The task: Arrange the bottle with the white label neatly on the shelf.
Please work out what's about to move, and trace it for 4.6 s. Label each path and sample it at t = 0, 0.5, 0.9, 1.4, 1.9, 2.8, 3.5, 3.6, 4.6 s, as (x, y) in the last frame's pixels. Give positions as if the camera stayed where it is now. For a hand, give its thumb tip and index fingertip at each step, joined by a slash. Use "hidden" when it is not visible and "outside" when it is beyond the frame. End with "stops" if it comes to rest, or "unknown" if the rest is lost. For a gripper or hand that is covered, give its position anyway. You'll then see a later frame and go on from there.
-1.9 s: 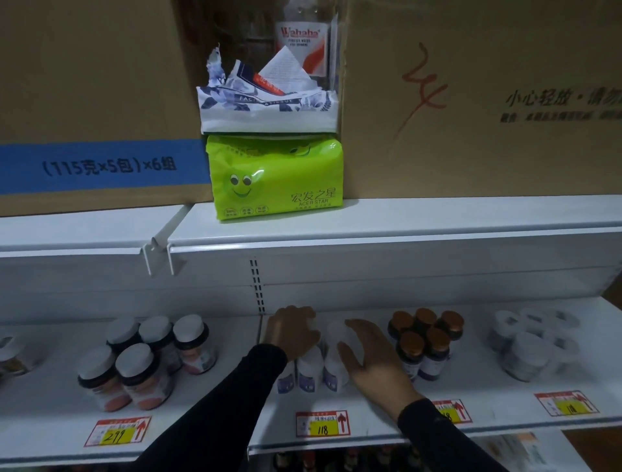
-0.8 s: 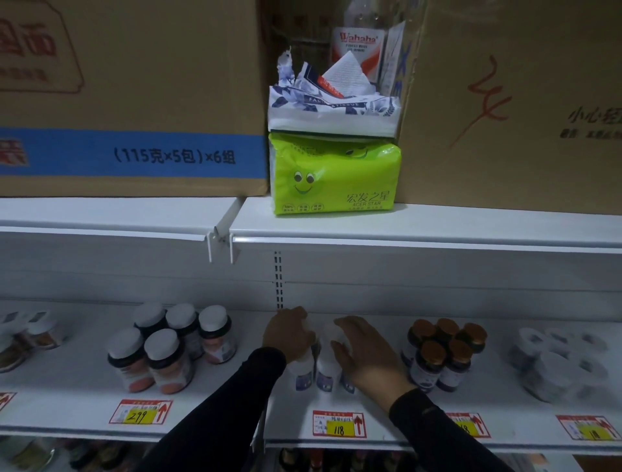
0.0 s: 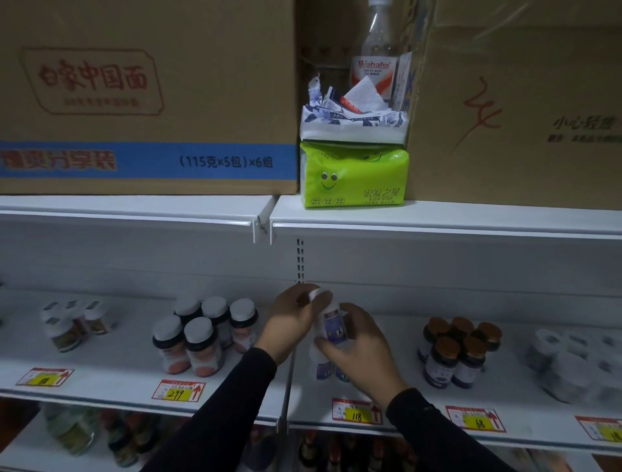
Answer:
small white bottle with white cap: (330, 319) (331, 329) (335, 329) (334, 325) (335, 319) (349, 310) (354, 328) stops
left hand: (329, 293)/(322, 303) (339, 303)/(325, 301) (336, 302)/(325, 301) (335, 298)/(322, 297) (332, 296)/(327, 298) (342, 317)/(337, 279) (348, 307)/(338, 298) (348, 309)/(337, 297) (356, 328)/(351, 305)
right hand: (318, 338)/(333, 311) (318, 350)/(330, 315) (323, 346)/(336, 312) (322, 343)/(336, 305) (335, 337)/(338, 305) (350, 323)/(346, 302) (375, 315)/(347, 322) (371, 315)/(346, 320) (343, 343)/(350, 313)

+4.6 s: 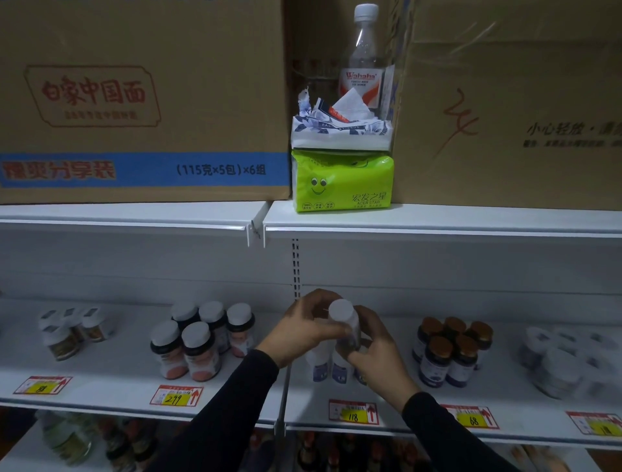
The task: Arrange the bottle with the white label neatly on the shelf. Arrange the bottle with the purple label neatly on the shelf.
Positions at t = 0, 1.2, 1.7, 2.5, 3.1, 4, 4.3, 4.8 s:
small white bottle with white cap: (345, 325) (321, 327) (325, 329) (332, 333) stops
purple-label bottle with orange cap: (435, 361) (435, 361) (435, 361) (438, 360) (457, 362) (464, 354) (456, 352) (459, 352)
left hand: (349, 328)/(344, 306) (326, 330)/(315, 313) (404, 333)/(389, 315) (451, 356)/(433, 340) (473, 338)/(450, 338) (460, 325)/(454, 324) (456, 323)/(444, 323) (456, 320)/(450, 324)
right hand: (338, 343)/(344, 314) (395, 354)/(395, 331) (452, 357)/(448, 332) (502, 389)/(501, 364) (483, 381)/(474, 344) (476, 377)/(475, 343) (468, 385)/(467, 343) (470, 382)/(470, 339)

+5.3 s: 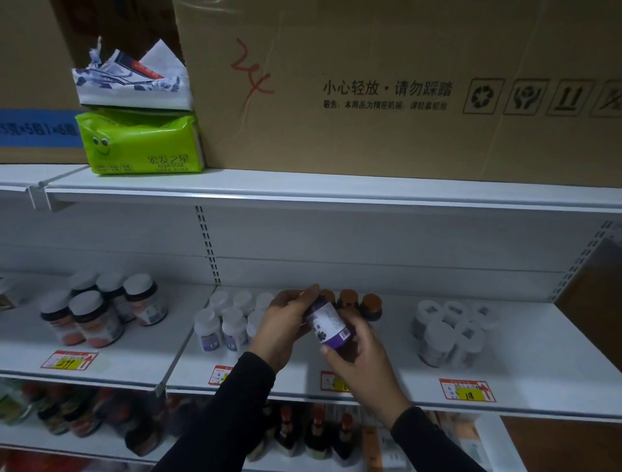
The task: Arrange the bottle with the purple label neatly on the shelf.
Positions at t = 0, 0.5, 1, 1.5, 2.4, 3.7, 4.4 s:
purple-label bottle with orange cap: (327, 321) (320, 320) (333, 315) (329, 308) (332, 328) (325, 326) hidden
left hand: (318, 287)/(317, 295) (317, 287)/(311, 291) (321, 293)/(325, 306) (323, 299)/(320, 290) (339, 328)/(333, 302) (329, 319)/(329, 302) (360, 310)/(356, 309)
right hand: (321, 348)/(334, 311) (314, 350)/(327, 310) (314, 344)/(332, 300) (321, 331)/(334, 297) (322, 344)/(329, 316) (365, 359)/(383, 364) (374, 346)/(378, 334)

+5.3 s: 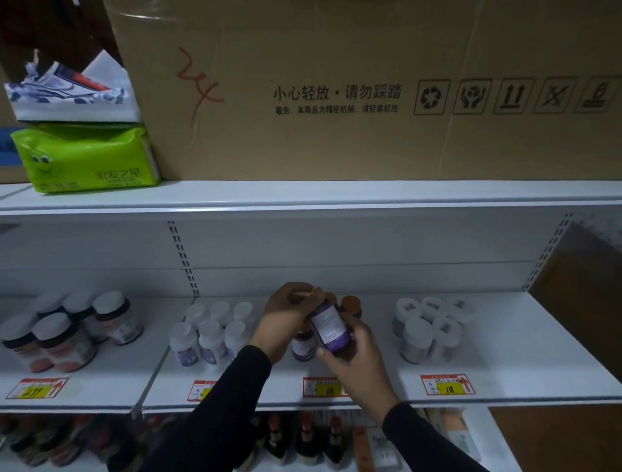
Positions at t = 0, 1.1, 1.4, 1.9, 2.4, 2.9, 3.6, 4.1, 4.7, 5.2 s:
purple-label bottle with orange cap: (328, 323) (328, 318) (325, 319) (336, 317) (336, 322) (335, 316) (340, 323) (335, 334) (332, 340) (328, 341)
left hand: (321, 291)/(316, 289) (323, 286)/(319, 286) (322, 286)/(313, 283) (326, 299)/(321, 285) (321, 300)/(324, 316) (333, 317)/(328, 286) (343, 328)/(344, 299) (342, 326)/(335, 318) (338, 320)/(332, 317) (308, 296)/(295, 284)
right hand: (317, 352)/(334, 314) (323, 342)/(334, 310) (316, 351)/(331, 313) (324, 334)/(339, 306) (317, 339)/(335, 308) (319, 342)/(337, 301) (327, 345)/(341, 314) (334, 349)/(343, 330) (348, 356)/(370, 362) (349, 359)/(369, 363)

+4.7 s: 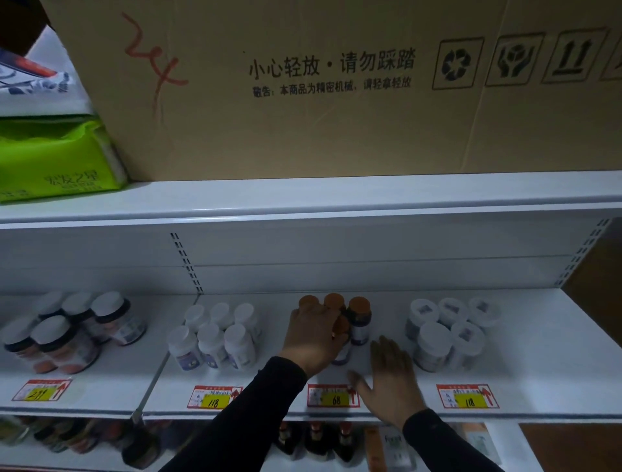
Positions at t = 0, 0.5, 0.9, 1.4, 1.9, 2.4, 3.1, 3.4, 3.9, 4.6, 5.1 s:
purple-label bottle with orange cap: (308, 304) (308, 304) (307, 305) (301, 301) (315, 325) (318, 328) (315, 324) (316, 328) (315, 327) (322, 329) (316, 323)
left hand: (344, 326)/(338, 322) (312, 299)/(298, 284) (306, 290)/(301, 286) (292, 265)/(297, 273) (314, 285)/(316, 286) (318, 288)/(317, 287) (317, 287)/(310, 278) (318, 286)/(314, 282) (319, 290)/(311, 279) (310, 295)/(315, 316) (322, 314)/(304, 276)
right hand: (356, 363)/(381, 366) (357, 365)/(379, 368) (359, 364)/(380, 370) (339, 332)/(350, 318) (312, 343)/(319, 317) (311, 348)/(320, 311) (313, 345)/(317, 309) (313, 343)/(320, 307) (311, 349)/(322, 307) (306, 353)/(328, 303) (309, 341)/(327, 299)

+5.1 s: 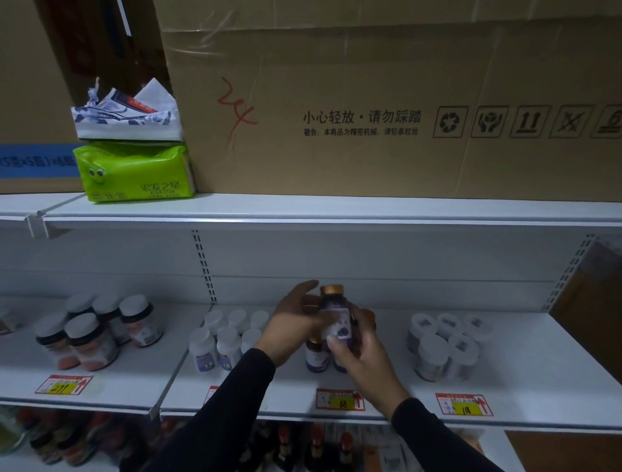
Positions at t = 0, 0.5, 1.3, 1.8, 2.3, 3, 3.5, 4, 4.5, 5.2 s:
purple-label bottle with orange cap: (336, 316) (344, 326) (314, 295) (318, 316) hidden hidden hidden hidden hidden hidden
purple-label bottle with orange cap: (345, 312) (345, 312) (345, 312) (345, 312) (345, 312) (344, 298) (343, 293) (340, 303) stops
left hand: (337, 315)/(321, 283) (342, 336)/(341, 306) (316, 283)/(311, 275) (320, 310)/(317, 313) (332, 304)/(326, 288) (342, 285)/(337, 283) (334, 261)/(340, 271) (333, 276)/(334, 273) (335, 279)/(334, 277) (339, 277)/(331, 272)
right hand: (326, 337)/(340, 303) (329, 343)/(340, 312) (351, 342)/(366, 316) (358, 371)/(380, 354) (360, 371)/(379, 383) (362, 362)/(376, 348) (332, 321)/(349, 296) (338, 326)/(340, 307) (336, 328)/(339, 304) (326, 334)/(341, 299)

